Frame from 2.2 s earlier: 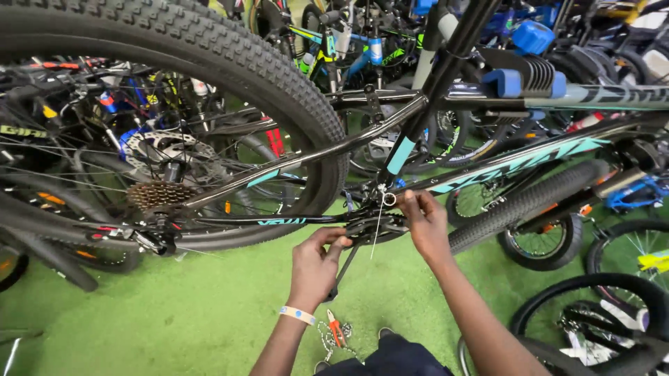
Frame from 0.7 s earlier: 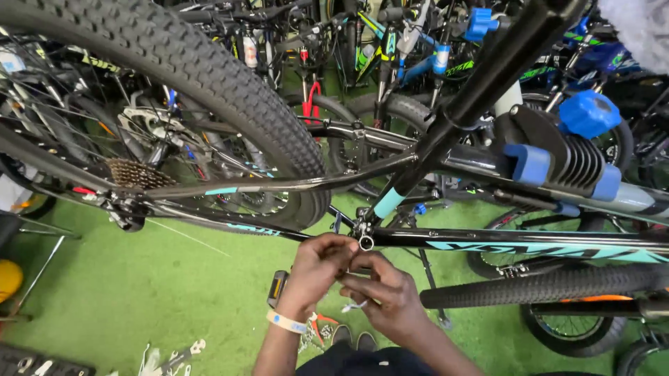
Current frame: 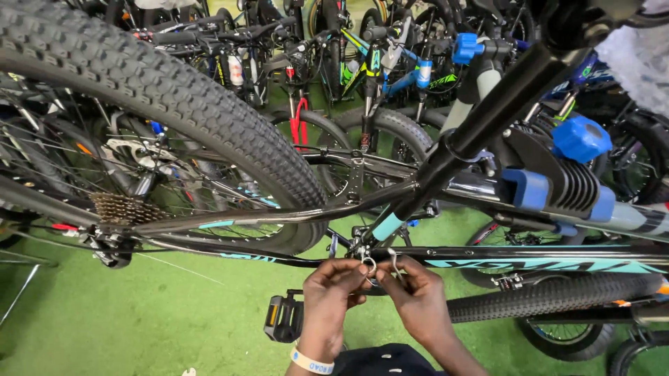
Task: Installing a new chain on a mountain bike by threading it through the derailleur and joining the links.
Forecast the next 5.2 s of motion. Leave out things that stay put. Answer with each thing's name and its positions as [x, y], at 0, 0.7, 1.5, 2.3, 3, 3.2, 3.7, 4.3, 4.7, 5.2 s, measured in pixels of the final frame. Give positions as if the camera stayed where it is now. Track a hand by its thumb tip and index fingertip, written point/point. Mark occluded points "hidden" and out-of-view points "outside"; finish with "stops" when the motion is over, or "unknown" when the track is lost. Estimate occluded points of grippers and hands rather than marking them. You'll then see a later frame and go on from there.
silver offset ring wrench: [397, 267] [391, 268] [383, 267] [396, 265] [391, 262] [387, 264] [389, 265] [382, 263] [387, 259] [390, 290]
left hand: [368, 270]/[362, 265] [365, 270]/[362, 265] [337, 250]/[343, 250] [360, 276]/[359, 269] [362, 274]/[361, 269] [358, 265]/[357, 267] [365, 266]/[363, 266] [366, 275]/[366, 266] [356, 271]/[362, 263] [353, 270]/[358, 267]
right hand: [378, 275]/[374, 273] [377, 277]/[373, 274] [365, 278]/[364, 269] [380, 268]/[372, 259] [374, 276]/[368, 266] [370, 275]/[365, 265] [377, 270]/[374, 271] [372, 266]/[371, 264] [372, 262]/[372, 253] [375, 273]/[374, 266]

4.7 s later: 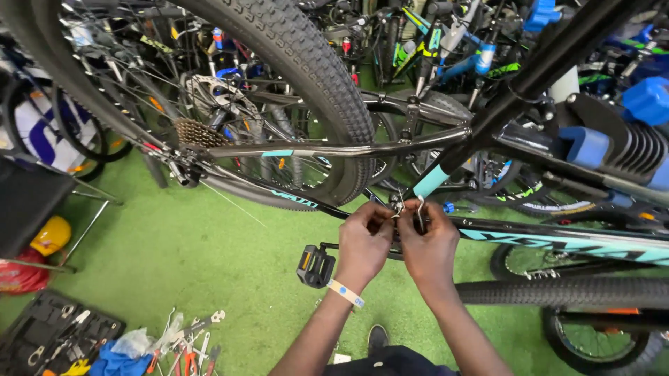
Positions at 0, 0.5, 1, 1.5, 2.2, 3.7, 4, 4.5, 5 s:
silver offset ring wrench: [420, 215] [421, 243] [411, 251] [421, 245] [427, 225] [426, 224] [426, 222] [427, 228] [432, 231]
left hand: [389, 221]/[395, 216] [386, 220]/[391, 218] [384, 219]/[392, 218] [392, 215]/[396, 212] [371, 213]/[378, 210] [405, 229]/[395, 214] [403, 228]/[395, 222] [402, 228]/[394, 223] [400, 233]/[401, 229]
right hand: [405, 216]/[406, 208] [407, 226]/[406, 220] [400, 236]/[400, 230] [405, 225]/[401, 215] [399, 221]/[399, 212] [408, 225]/[403, 215] [405, 224]/[402, 222] [406, 229]/[402, 217] [411, 230]/[405, 216]

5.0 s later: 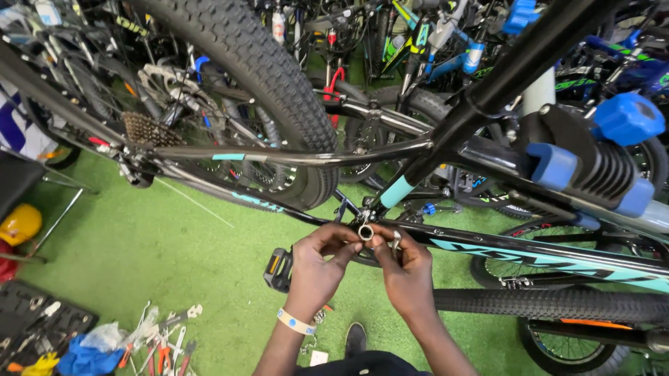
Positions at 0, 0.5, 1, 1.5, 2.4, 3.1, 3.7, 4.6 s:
silver bicycle chain: [309, 333] [309, 333] [309, 333] [309, 333] [255, 361] [243, 358] [237, 370] outside
silver offset ring wrench: [396, 243] [320, 299] [320, 369] [307, 324] outside [303, 360] [301, 327] [301, 327]
left hand: [361, 246]/[361, 242] [310, 317]/[312, 319] outside [296, 352]/[297, 353] [273, 332]/[279, 327] [259, 368]/outside outside outside
right hand: [373, 241]/[368, 227] [316, 287]/[303, 282] [320, 351]/[320, 357] [299, 329]/[307, 331] outside [299, 354]/[301, 348] outside/[254, 375] outside

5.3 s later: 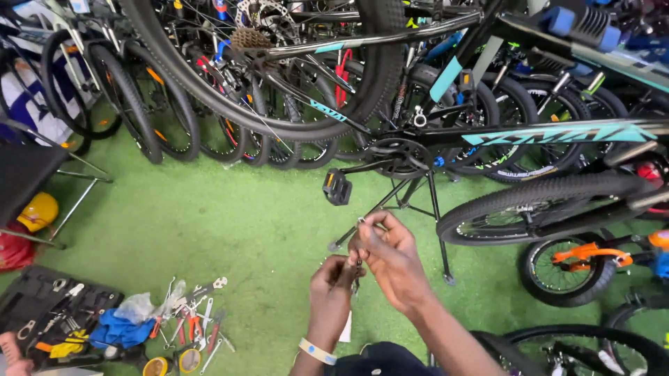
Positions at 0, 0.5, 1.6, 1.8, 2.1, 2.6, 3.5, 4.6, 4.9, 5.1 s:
silver bicycle chain: [356, 266] [321, 243] [268, 181] [271, 185] [261, 180] [287, 188] [314, 160] [307, 186] [316, 182] [330, 184]
left hand: [354, 258]/[359, 270] [310, 217]/[320, 227] [283, 199]/[277, 202] [259, 169]/[264, 176] [234, 146]/[247, 160] [254, 160]/[266, 178] [307, 124]/[329, 114] [280, 212]/[266, 204] [310, 181]/[315, 201] [324, 190]/[322, 208]
right hand: [360, 233]/[362, 229] [333, 305]/[329, 268] [245, 168]/[259, 168] [298, 156]/[305, 170] [282, 215]/[292, 215] [327, 180]/[331, 177] [314, 203]/[323, 183] [311, 187]/[311, 178] [312, 188]/[307, 181] [335, 182]/[329, 172]

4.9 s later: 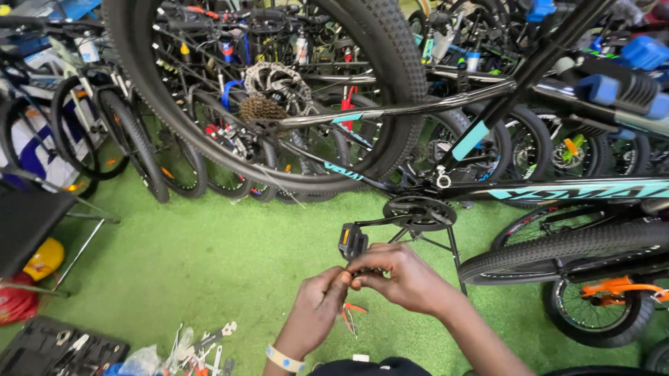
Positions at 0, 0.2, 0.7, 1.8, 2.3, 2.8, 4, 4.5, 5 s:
silver bicycle chain: [355, 275] [368, 272] [354, 272] [368, 297] [373, 299] [370, 294] [378, 282] [374, 267] [388, 268]
left hand: [348, 274]/[354, 293] [361, 278]/[359, 296] [348, 254]/[362, 256] [369, 278]/[382, 274] [375, 279]/[373, 300] [364, 270]/[371, 282] [375, 275]/[378, 259] [372, 275]/[372, 269] [383, 274]/[382, 260]
right hand: [352, 284]/[345, 274] [374, 271]/[367, 260] [357, 323]/[361, 311] [368, 283]/[363, 275] [382, 304]/[380, 306] [379, 309]/[381, 300] [389, 298]/[378, 274] [381, 269]/[381, 266] [412, 264]/[404, 258]

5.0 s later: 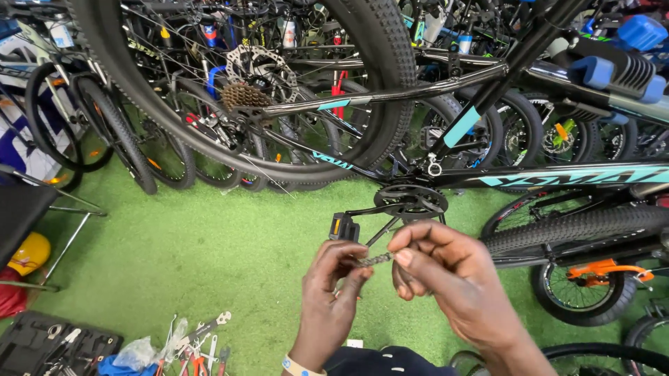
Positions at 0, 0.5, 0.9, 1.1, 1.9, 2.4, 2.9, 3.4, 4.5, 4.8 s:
silver bicycle chain: [374, 260] [478, 292] [466, 308] [391, 306] [371, 287] [380, 278] [354, 262] [321, 269] [394, 250] [370, 260]
left hand: [370, 266]/[369, 252] [358, 313]/[352, 318] [377, 297]/[365, 310] [373, 278]/[365, 293] [356, 312]/[350, 316] [335, 300]/[321, 316] [288, 268]/[294, 253] [274, 230]/[267, 215] [353, 276]/[357, 296] [369, 276]/[367, 288]
right hand: [399, 257]/[390, 251] outside [570, 298]/[561, 278] [497, 299]/[485, 298] [376, 271]/[373, 268] [413, 268]/[410, 264] [416, 299]/[417, 292] [367, 325]/[376, 327] [397, 252]/[393, 237] [378, 254]/[365, 255]

